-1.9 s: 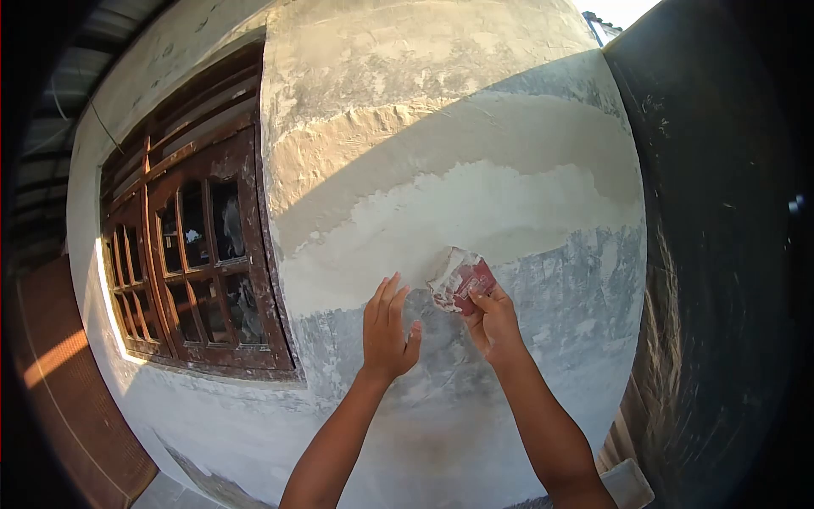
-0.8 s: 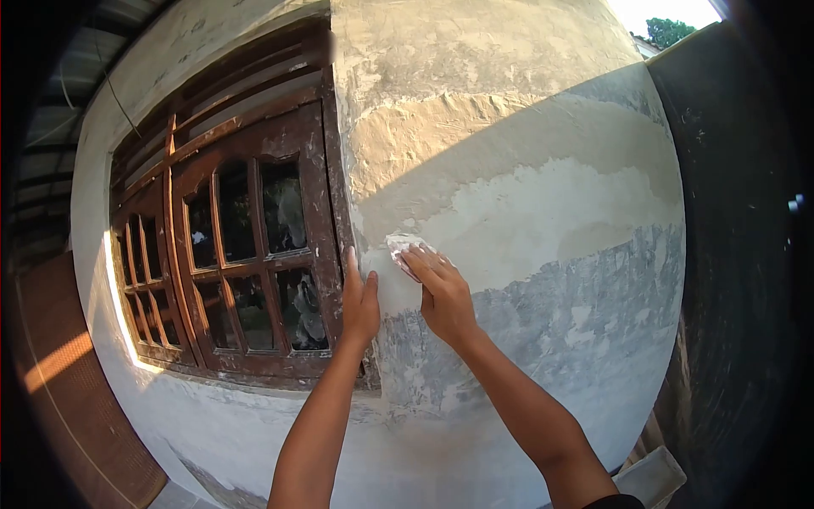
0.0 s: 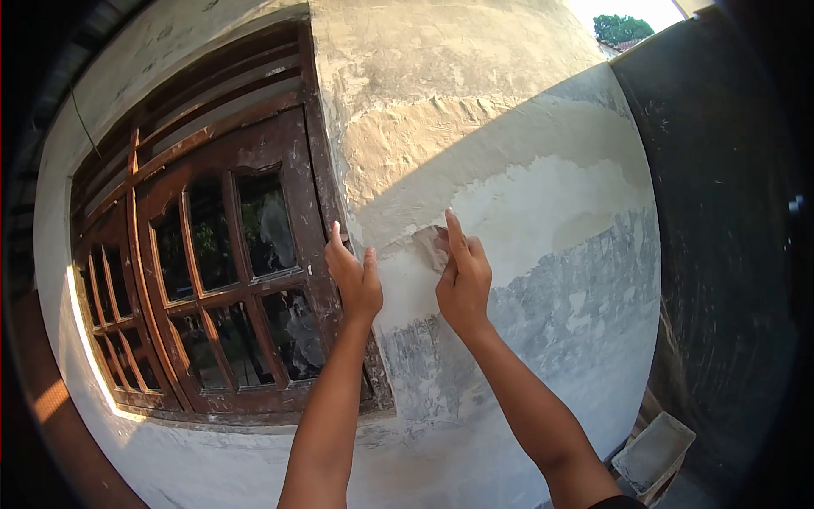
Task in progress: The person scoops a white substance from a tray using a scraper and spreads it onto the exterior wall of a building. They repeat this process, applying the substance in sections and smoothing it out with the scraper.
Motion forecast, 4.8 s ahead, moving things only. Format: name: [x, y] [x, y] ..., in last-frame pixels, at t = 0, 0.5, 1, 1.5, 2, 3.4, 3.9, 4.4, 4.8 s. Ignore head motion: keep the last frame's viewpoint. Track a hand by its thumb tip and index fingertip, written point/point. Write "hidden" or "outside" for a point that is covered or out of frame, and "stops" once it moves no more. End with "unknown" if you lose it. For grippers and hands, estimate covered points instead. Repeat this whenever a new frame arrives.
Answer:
red plastic scraper card: [435, 247] [423, 225] [456, 208] [409, 228] [417, 212] [419, 231] [413, 266] [434, 260] [460, 284]
left hand: [370, 250]/[337, 225] [368, 254]/[337, 235] [365, 256]/[340, 237] [361, 257]/[339, 238] [357, 256]/[336, 237] [358, 257]/[339, 240] [356, 256]/[337, 238] [353, 257]/[335, 240] [367, 253]/[343, 242]
right hand: [453, 259]/[442, 220] [428, 222]/[428, 191] [461, 203]/[467, 171] [416, 224]/[422, 193] [421, 208]/[434, 176] [413, 258]/[408, 227] [408, 294]/[396, 266] [428, 288]/[416, 264] [467, 310]/[455, 279]

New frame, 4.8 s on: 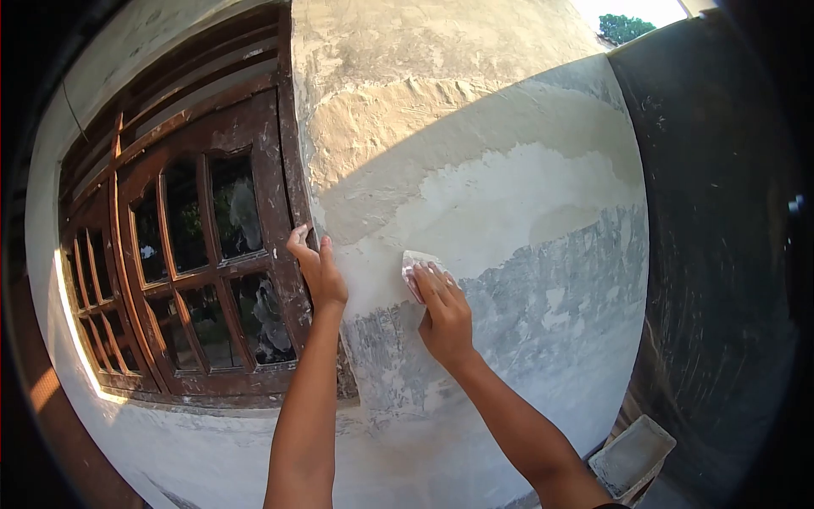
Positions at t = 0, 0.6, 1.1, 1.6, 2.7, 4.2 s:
red plastic scraper card: [422, 274] [578, 303] [648, 316] [651, 353] [629, 458] [617, 453]
left hand: [327, 238]/[307, 226] [530, 320]/[519, 295] [620, 322]/[615, 306] [632, 353]/[629, 341] [615, 466]/[609, 457] [604, 472]/[590, 480]
right hand: [429, 301]/[416, 268] [585, 314]/[597, 272] [653, 323]/[663, 296] [654, 360]/[661, 341] [634, 460]/[633, 448] [623, 452]/[618, 443]

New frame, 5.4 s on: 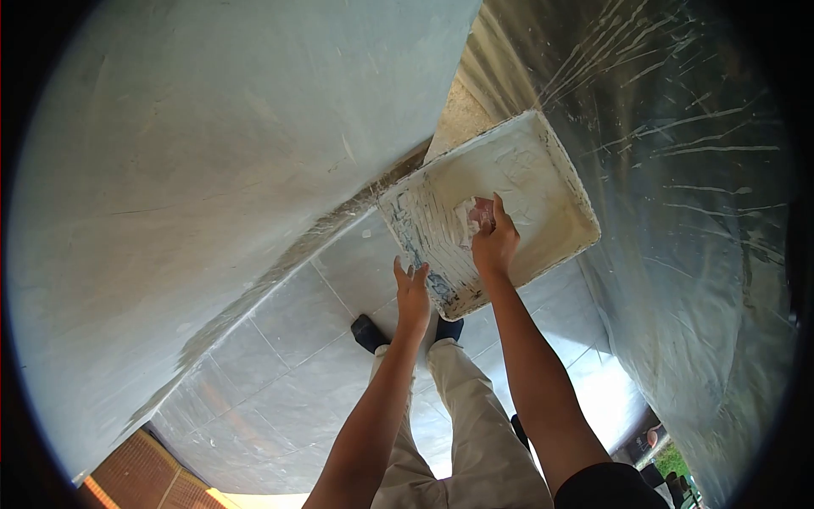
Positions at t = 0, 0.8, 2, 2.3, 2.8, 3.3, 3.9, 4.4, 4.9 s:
red plastic scraper card: [476, 219] [483, 173] hidden hidden hidden hidden hidden hidden hidden
left hand: [424, 264]/[399, 258] [407, 245]/[357, 210] unknown
right hand: [488, 223]/[496, 193] [508, 183]/[516, 139] unknown

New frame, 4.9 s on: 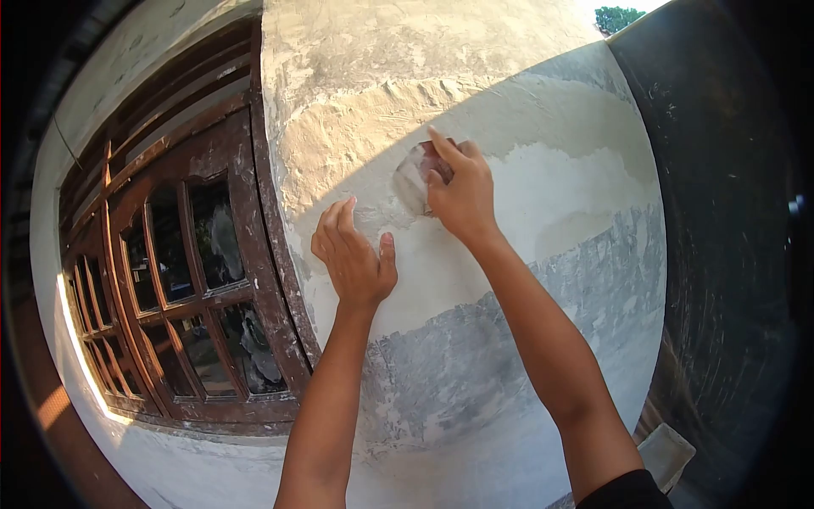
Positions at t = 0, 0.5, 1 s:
red plastic scraper card: [421, 176] [476, 164] [399, 197]
right hand: [436, 173]/[430, 135] [484, 164]/[489, 131] [415, 195]/[408, 158]

